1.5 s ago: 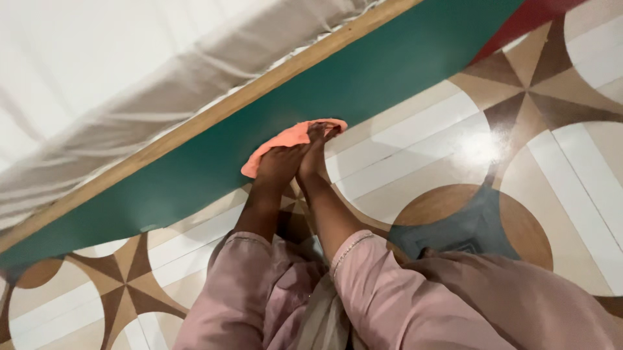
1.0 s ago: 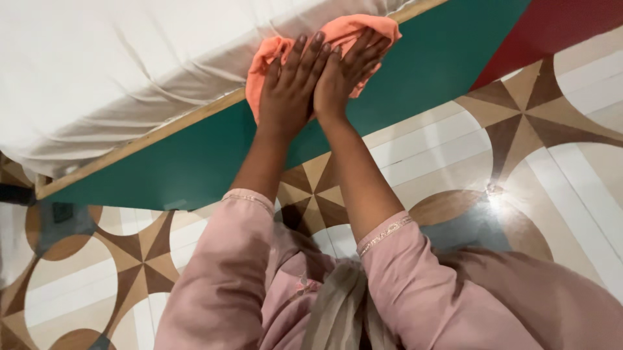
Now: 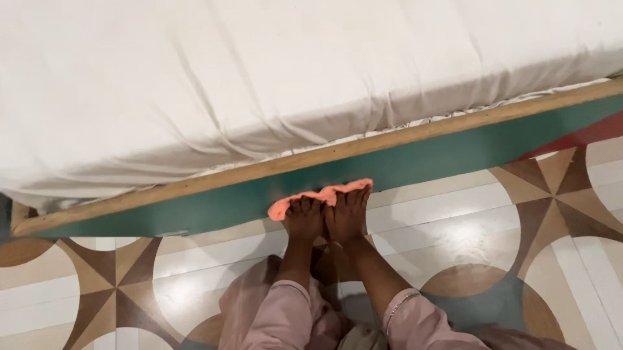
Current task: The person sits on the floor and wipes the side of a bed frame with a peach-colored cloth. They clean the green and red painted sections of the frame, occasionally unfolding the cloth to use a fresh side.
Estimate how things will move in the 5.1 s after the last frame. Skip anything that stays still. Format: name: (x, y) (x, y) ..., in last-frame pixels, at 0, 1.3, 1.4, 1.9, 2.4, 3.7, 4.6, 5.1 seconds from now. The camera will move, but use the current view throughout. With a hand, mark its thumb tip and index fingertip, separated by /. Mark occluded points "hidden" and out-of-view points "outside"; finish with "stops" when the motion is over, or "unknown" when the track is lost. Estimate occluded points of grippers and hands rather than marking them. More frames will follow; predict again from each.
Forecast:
peach-colored cloth: (321, 195) (326, 192) (324, 193) (319, 202) (335, 183) (332, 199) (407, 112) (392, 127)
left hand: (320, 205)/(314, 196) (334, 211)/(327, 192) (330, 212)/(326, 197) (326, 211)/(324, 200) (336, 198)/(334, 176) (331, 199)/(327, 194) (401, 148)/(412, 106) (387, 150)/(399, 117)
right hand: (327, 202)/(338, 184) (335, 206)/(354, 181) (333, 209)/(350, 185) (326, 209)/(344, 193) (341, 196)/(390, 171) (332, 211)/(352, 189) (404, 125)/(464, 86) (384, 138)/(438, 115)

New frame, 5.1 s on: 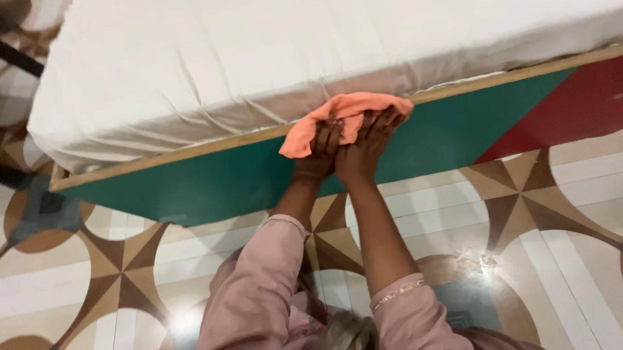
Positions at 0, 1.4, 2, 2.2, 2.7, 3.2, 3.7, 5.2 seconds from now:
peach-colored cloth: (345, 117) (313, 177) (312, 131) (309, 166) (307, 193) (318, 180) (385, 79) (393, 111)
left hand: (342, 134)/(347, 108) (311, 199)/(315, 180) (311, 160)/(304, 134) (303, 186)/(305, 173) (300, 197)/(297, 189) (309, 191)/(310, 184) (373, 104)/(379, 89) (423, 126)/(409, 113)
right hand: (342, 127)/(376, 107) (313, 185)/(329, 172) (313, 143)/(338, 120) (307, 177)/(334, 157) (304, 201)/(319, 187) (318, 184)/(336, 171) (393, 90)/(425, 77) (414, 109)/(418, 103)

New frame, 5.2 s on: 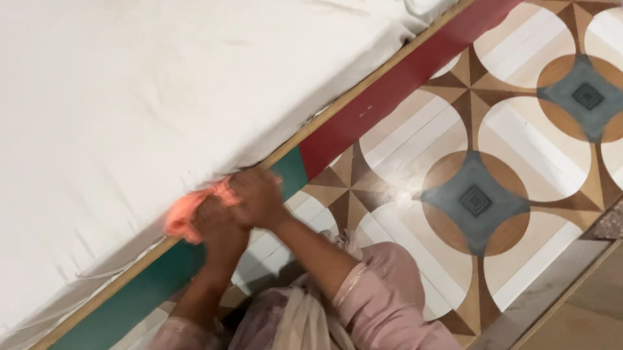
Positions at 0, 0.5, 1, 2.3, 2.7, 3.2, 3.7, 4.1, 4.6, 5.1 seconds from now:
peach-colored cloth: (209, 204) (291, 149) (307, 168) hidden (308, 147) (290, 170) (330, 153) (342, 149) (361, 128) (350, 131)
left hand: (246, 201)/(231, 193) (311, 152)/(309, 145) (324, 169)/(318, 168) (329, 144)/(326, 137) (329, 154)/(324, 144) (302, 190)/(295, 167) (351, 163)/(346, 141) (364, 165)/(362, 150) (375, 138)/(380, 121) (364, 156)/(361, 121)
right hand: (225, 197)/(227, 189) (311, 141)/(310, 139) (321, 165)/(314, 150) (357, 136)/(344, 135) (342, 140)/(330, 126) (315, 165)/(309, 151) (356, 149)/(347, 131) (366, 136)/(362, 126) (373, 127)/(377, 109) (363, 131)/(364, 109)

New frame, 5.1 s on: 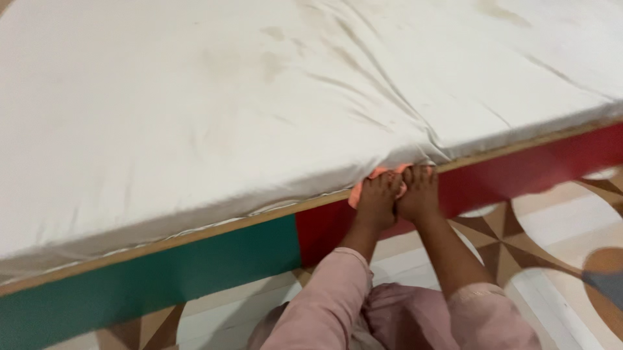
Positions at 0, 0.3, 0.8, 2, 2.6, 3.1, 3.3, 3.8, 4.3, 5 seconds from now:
peach-colored cloth: (386, 183) (373, 171) (363, 177) (313, 187) (348, 210) (252, 211) (211, 219) (266, 190) (337, 185) (329, 184)
left hand: (392, 210)/(399, 176) (374, 202)/(386, 164) (348, 202)/(362, 163) (310, 216)/(309, 191) (339, 230)/(342, 210) (240, 238)/(238, 219) (221, 254)/(205, 225) (280, 209)/(263, 176) (343, 199)/(334, 174) (335, 194)/(330, 175)
right hand: (398, 187)/(404, 168) (388, 174)/(398, 155) (324, 300)/(332, 272) (311, 207)/(311, 185) (341, 223)/(356, 200) (267, 228)/(245, 215) (243, 249)/(208, 230) (289, 202)/(274, 177) (347, 196)/(349, 175) (330, 197)/(345, 172)

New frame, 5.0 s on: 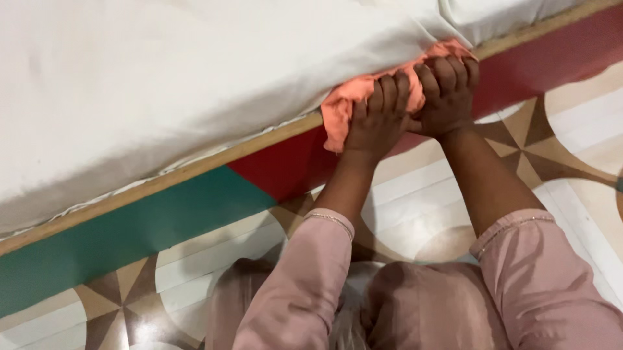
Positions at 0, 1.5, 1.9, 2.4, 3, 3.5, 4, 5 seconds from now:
peach-colored cloth: (394, 91) (367, 103) (373, 97) (321, 112) (274, 127) (288, 118) (351, 123) (368, 132)
left hand: (401, 104)/(396, 78) (401, 109)/(392, 71) (399, 107)/(401, 73) (335, 126)/(333, 99) (294, 134)/(277, 103) (310, 138)/(298, 117) (326, 147)/(326, 136) (376, 195)/(359, 161)
right hand: (395, 110)/(419, 69) (403, 98)/(403, 73) (396, 102)/(408, 70) (342, 128)/(343, 102) (310, 133)/(300, 101) (322, 131)/(310, 112) (385, 119)/(370, 109) (376, 154)/(366, 122)

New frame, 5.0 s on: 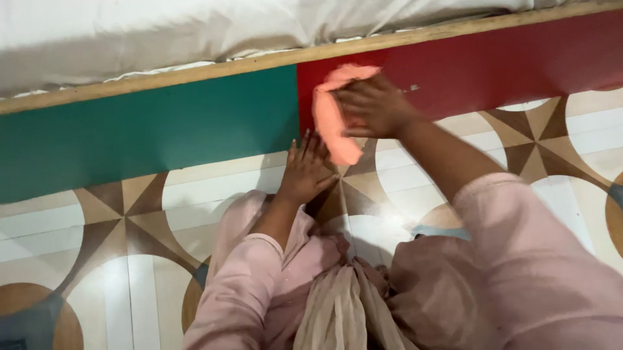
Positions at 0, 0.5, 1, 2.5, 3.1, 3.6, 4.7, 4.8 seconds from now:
peach-colored cloth: (341, 110) (368, 105) (336, 86) (345, 100) (291, 41) (368, 55) (315, 55) (292, 56)
left hand: (339, 175)/(327, 138) (343, 171)/(329, 140) (340, 168)/(328, 143) (330, 189)/(315, 156) (290, 89)/(287, 53) (369, 100)/(381, 60) (320, 89)/(320, 64) (299, 88)/(294, 61)
right hand: (346, 134)/(339, 100) (348, 114)/(353, 101) (333, 88)/(370, 57) (304, 83)/(327, 60) (294, 82)/(295, 35) (372, 89)/(385, 54) (330, 88)/(330, 58) (311, 92)/(307, 59)

